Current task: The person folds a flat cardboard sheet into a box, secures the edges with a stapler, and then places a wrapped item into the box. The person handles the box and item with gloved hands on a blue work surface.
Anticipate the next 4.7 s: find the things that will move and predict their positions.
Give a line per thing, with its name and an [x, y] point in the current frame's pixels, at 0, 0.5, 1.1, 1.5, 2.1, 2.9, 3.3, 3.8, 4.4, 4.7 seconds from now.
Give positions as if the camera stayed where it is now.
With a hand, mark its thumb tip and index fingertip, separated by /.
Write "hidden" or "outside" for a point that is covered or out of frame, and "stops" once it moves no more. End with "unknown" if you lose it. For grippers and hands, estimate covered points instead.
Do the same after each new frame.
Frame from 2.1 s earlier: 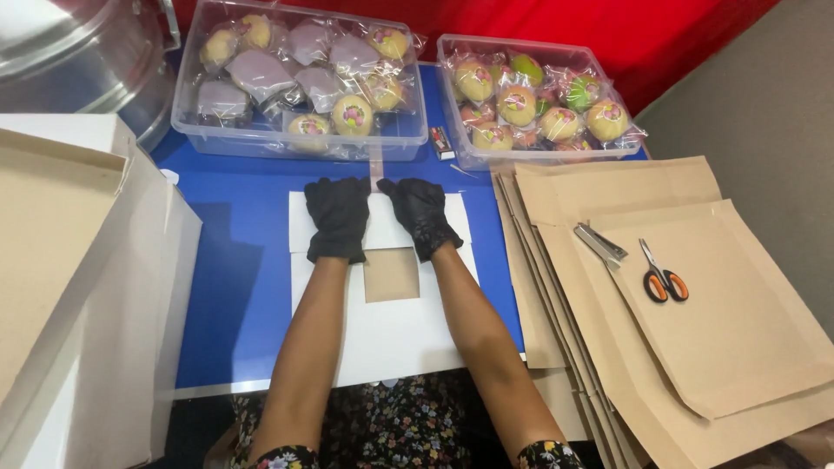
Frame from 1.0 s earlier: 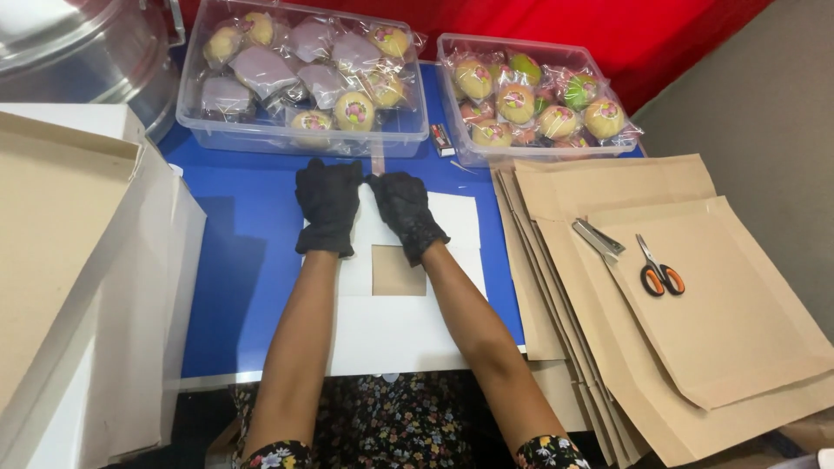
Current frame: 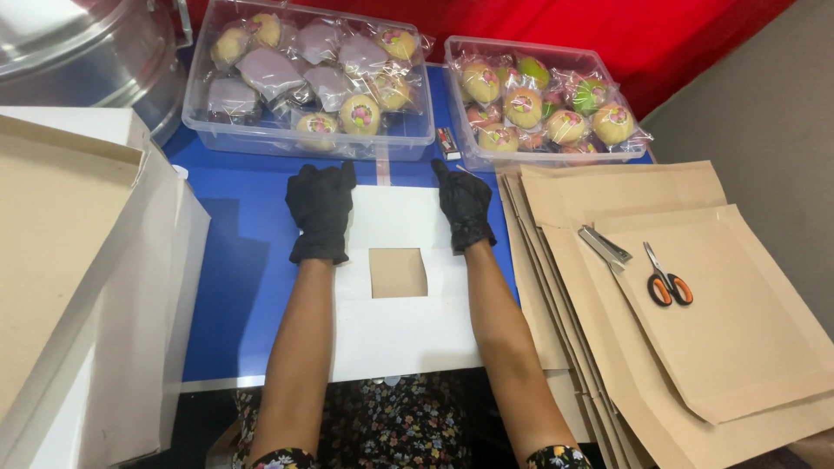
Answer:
white and brown folding cardboard box: [395, 276] [399, 277] [401, 277] [398, 278] [400, 264] [399, 251] [420, 277] [391, 298] [403, 300] [406, 294]
left hand: [347, 176]/[339, 191] [320, 165]/[322, 177] [331, 164]/[322, 189] [321, 170]/[314, 186] [323, 166]/[314, 188] [307, 181]/[289, 193] [366, 199]/[366, 196] [351, 177]/[338, 179] [346, 183]/[337, 189] [345, 182]/[337, 186]
right hand: [429, 174]/[445, 184] [367, 182]/[392, 200] [371, 182]/[381, 189] [426, 181]/[445, 191] [462, 180]/[449, 168] [459, 173]/[459, 177] [370, 170]/[389, 178] [361, 202]/[369, 199] [498, 162]/[518, 128] [528, 159]/[536, 151]

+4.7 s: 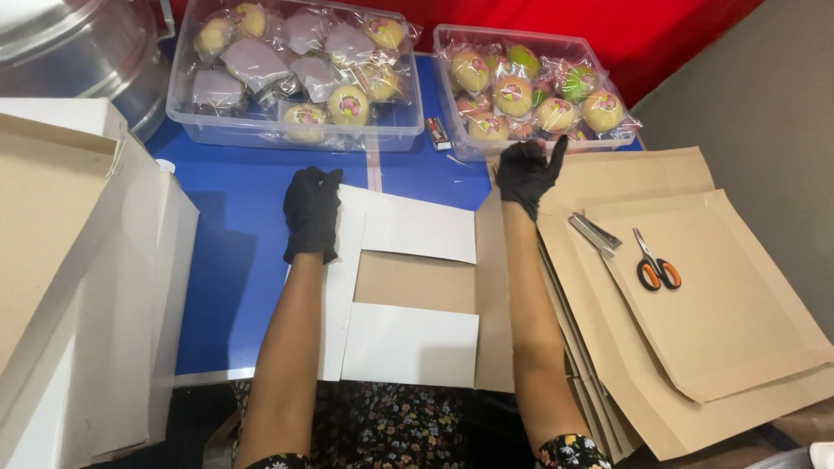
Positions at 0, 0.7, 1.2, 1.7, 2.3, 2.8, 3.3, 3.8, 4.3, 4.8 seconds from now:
white and brown folding cardboard box: [397, 281] [403, 281] [385, 278] [386, 287] [383, 293] [383, 297] [389, 297] [383, 296] [372, 297] [368, 292]
left hand: [334, 171]/[326, 176] [339, 172]/[329, 179] [330, 170]/[321, 174] [350, 184]/[330, 196] [356, 201]/[349, 208] [360, 174]/[350, 189] [362, 199]/[350, 206] [386, 197]/[362, 211] [354, 203]/[353, 212] [402, 186]/[379, 181]
right hand: [515, 146]/[523, 138] [496, 166]/[495, 151] [381, 191]/[403, 200] [373, 186]/[390, 210] [372, 187]/[383, 204] [354, 203]/[358, 194] [414, 178]/[423, 188] [391, 191]/[404, 207] [404, 188]/[413, 207] [404, 163]/[406, 169]

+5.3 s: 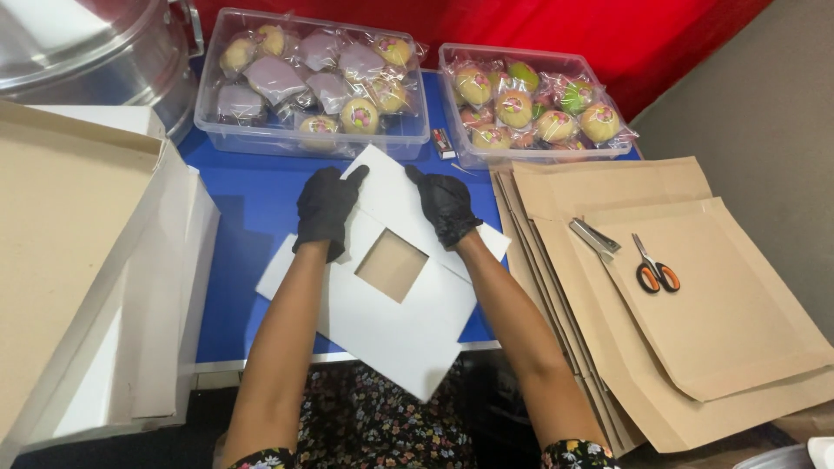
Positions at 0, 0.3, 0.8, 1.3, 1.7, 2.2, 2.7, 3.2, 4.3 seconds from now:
white and brown folding cardboard box: [388, 267] [381, 274] [369, 272] [369, 269] [371, 272] [380, 269] [375, 270] [383, 272] [384, 261]
left hand: [372, 165]/[347, 180] [363, 169]/[331, 175] [329, 175]/[302, 186] [322, 177]/[301, 188] [327, 176]/[307, 186] [330, 201]/[324, 159] [350, 210]/[348, 181] [361, 216]/[367, 186] [352, 208]/[349, 179]
right hand: [417, 187]/[411, 174] [404, 187]/[391, 175] [423, 195]/[426, 195] [383, 246]/[381, 211] [380, 291]/[364, 265] [389, 214]/[379, 189] [375, 246]/[360, 218] [384, 213]/[372, 190] [383, 261]/[365, 226]

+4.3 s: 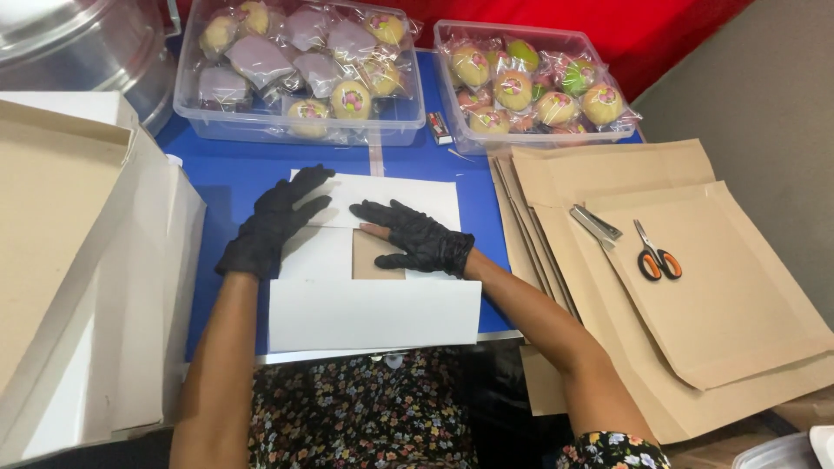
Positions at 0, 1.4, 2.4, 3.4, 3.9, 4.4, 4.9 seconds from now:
white and brown folding cardboard box: [375, 259] [392, 260] [392, 260] [378, 245] [379, 232] [382, 237] [385, 228]
left hand: [341, 204]/[337, 172] [330, 202]/[331, 166] [367, 193]/[349, 182] [357, 202]/[350, 175] [374, 238]/[357, 205] [368, 243]/[358, 209] [378, 213]/[362, 185]
right hand: [374, 260]/[354, 223] [399, 196]/[420, 162] [394, 202]/[403, 166] [374, 232]/[401, 191] [390, 216]/[416, 180] [418, 250]/[450, 210] [367, 204]/[387, 164]

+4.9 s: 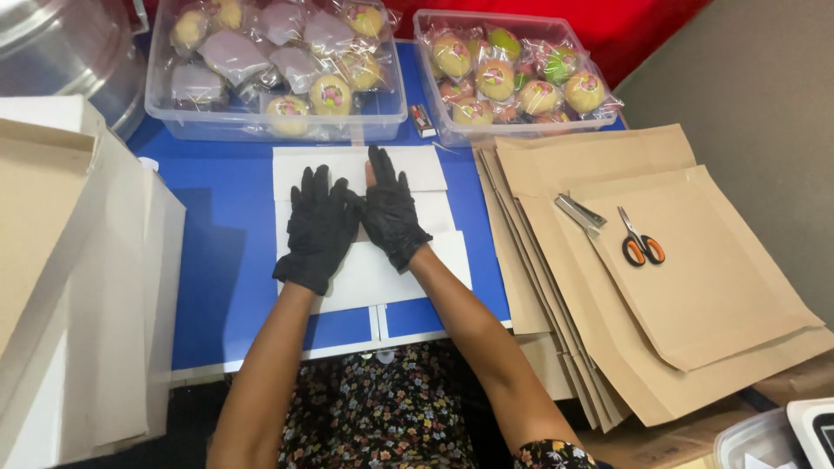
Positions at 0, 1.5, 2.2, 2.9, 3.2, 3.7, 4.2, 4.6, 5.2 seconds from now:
white and brown folding cardboard box: [367, 224] [381, 232] [377, 224] [373, 217] [370, 221] [381, 229] [377, 228] [388, 227] [384, 232]
left hand: [360, 209]/[342, 181] [361, 235]/[314, 141] [317, 217]/[256, 125] [262, 179]/[242, 137] [256, 229]/[276, 219] [259, 297]/[269, 281] [333, 314]/[301, 295] [343, 312]/[330, 282] [334, 339]/[318, 313]
right hand: [347, 201]/[367, 159] [399, 221]/[427, 153] [442, 206]/[452, 133] [468, 168]/[488, 132] [410, 250]/[406, 204] [367, 298]/[363, 284] [361, 320]/[353, 309] [353, 325]/[355, 307] [350, 326]/[363, 320]

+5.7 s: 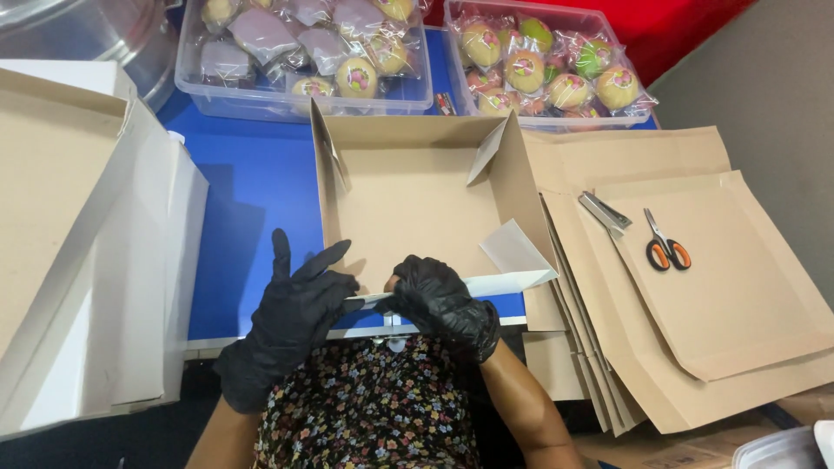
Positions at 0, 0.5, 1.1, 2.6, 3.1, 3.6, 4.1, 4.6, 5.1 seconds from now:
white and brown folding cardboard box: [421, 211] [425, 211] [429, 201] [411, 215] [400, 208] [402, 216] [415, 207] stops
left hand: [359, 303]/[355, 294] [357, 304]/[351, 296] [420, 273]/[411, 241] [362, 300]/[358, 290] [354, 309]/[352, 297] [354, 321]/[352, 307] [373, 293]/[369, 278] [348, 291]/[344, 283] [360, 285]/[350, 276]
right hand: [379, 310]/[384, 291] [397, 313]/[400, 293] [443, 272]/[454, 260] [369, 100]/[367, 89] [446, 198]/[438, 186] [506, 213]/[498, 212] [376, 286]/[368, 265] [368, 283]/[368, 289] [380, 288]/[382, 282]

